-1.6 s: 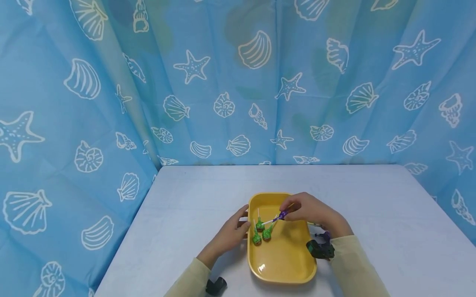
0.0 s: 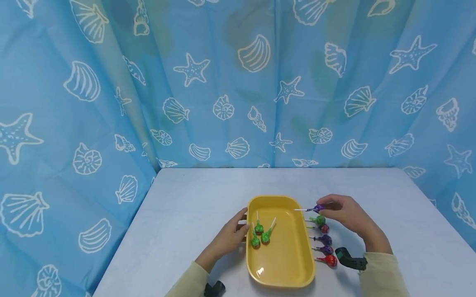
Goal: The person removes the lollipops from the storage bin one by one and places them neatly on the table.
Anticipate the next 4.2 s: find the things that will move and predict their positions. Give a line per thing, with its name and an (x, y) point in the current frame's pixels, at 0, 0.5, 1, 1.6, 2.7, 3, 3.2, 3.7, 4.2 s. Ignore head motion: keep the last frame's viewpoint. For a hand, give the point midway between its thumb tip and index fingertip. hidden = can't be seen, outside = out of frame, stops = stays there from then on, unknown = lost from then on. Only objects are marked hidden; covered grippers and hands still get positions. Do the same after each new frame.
purple lollipop: (316, 209) (328, 209) (339, 214) (346, 217) stops
right hand: (316, 206) (327, 207) (339, 211) (346, 213) (349, 216) stops

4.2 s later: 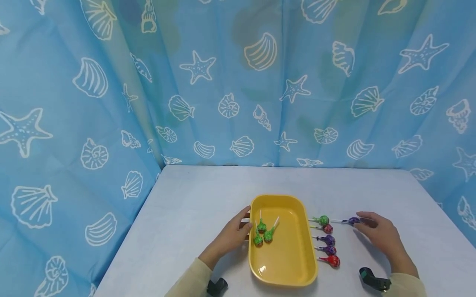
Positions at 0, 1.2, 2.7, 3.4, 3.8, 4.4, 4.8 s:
right hand: (356, 217) (318, 198) (281, 202) (269, 210) (265, 218) (263, 224) (264, 224)

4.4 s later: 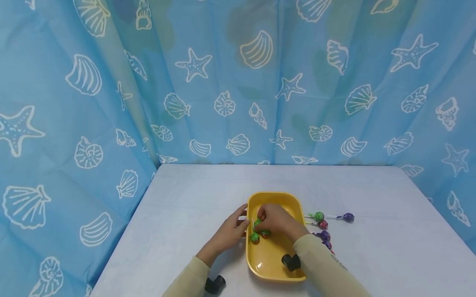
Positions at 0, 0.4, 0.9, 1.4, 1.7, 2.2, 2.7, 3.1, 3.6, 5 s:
green lollipop: (257, 223) (258, 223) (265, 219) (266, 218) (267, 218) (270, 213) (278, 208) (284, 206) (293, 209) (327, 219)
right hand: (259, 222) (261, 222) (266, 219) (269, 219) (271, 219) (275, 213) (280, 209) (286, 208) (294, 209) (326, 219)

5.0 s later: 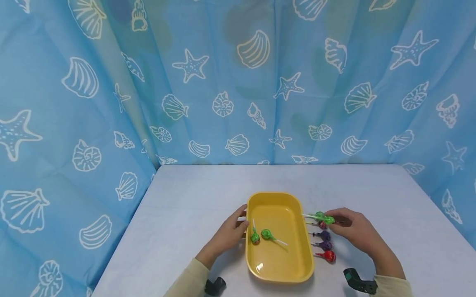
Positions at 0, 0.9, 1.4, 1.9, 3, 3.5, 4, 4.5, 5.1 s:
green lollipop: (327, 219) (348, 228) (352, 229) stops
right hand: (325, 219) (345, 225) (351, 226) (353, 227) (347, 217) (326, 213) (308, 204) (294, 200) (276, 202)

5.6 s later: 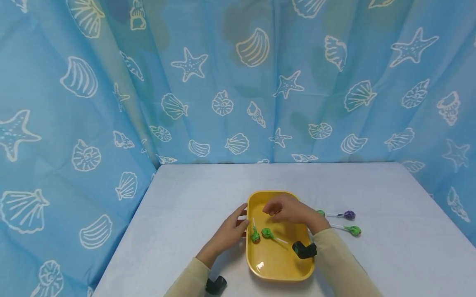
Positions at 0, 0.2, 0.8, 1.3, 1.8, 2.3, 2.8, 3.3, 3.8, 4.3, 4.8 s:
green lollipop: (268, 233) (268, 233) (267, 235) (267, 235) (269, 226) (275, 218) (287, 210) (304, 209) (325, 214) (343, 221) (355, 231)
right hand: (270, 213) (269, 219) (268, 230) (269, 232) (271, 224) (275, 215) (287, 207) (304, 208) (323, 211) (341, 219) (353, 227)

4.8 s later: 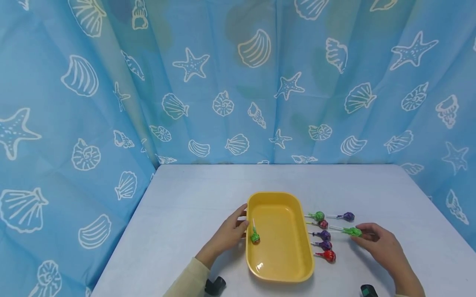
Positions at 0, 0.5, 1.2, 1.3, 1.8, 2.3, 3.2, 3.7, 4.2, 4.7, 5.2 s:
green lollipop: (355, 233) (358, 240) (357, 243) stops
right hand: (352, 228) (357, 236) (358, 237) (358, 236) (345, 223) (322, 212) (293, 204) (282, 206) (272, 212) (263, 220) (259, 232)

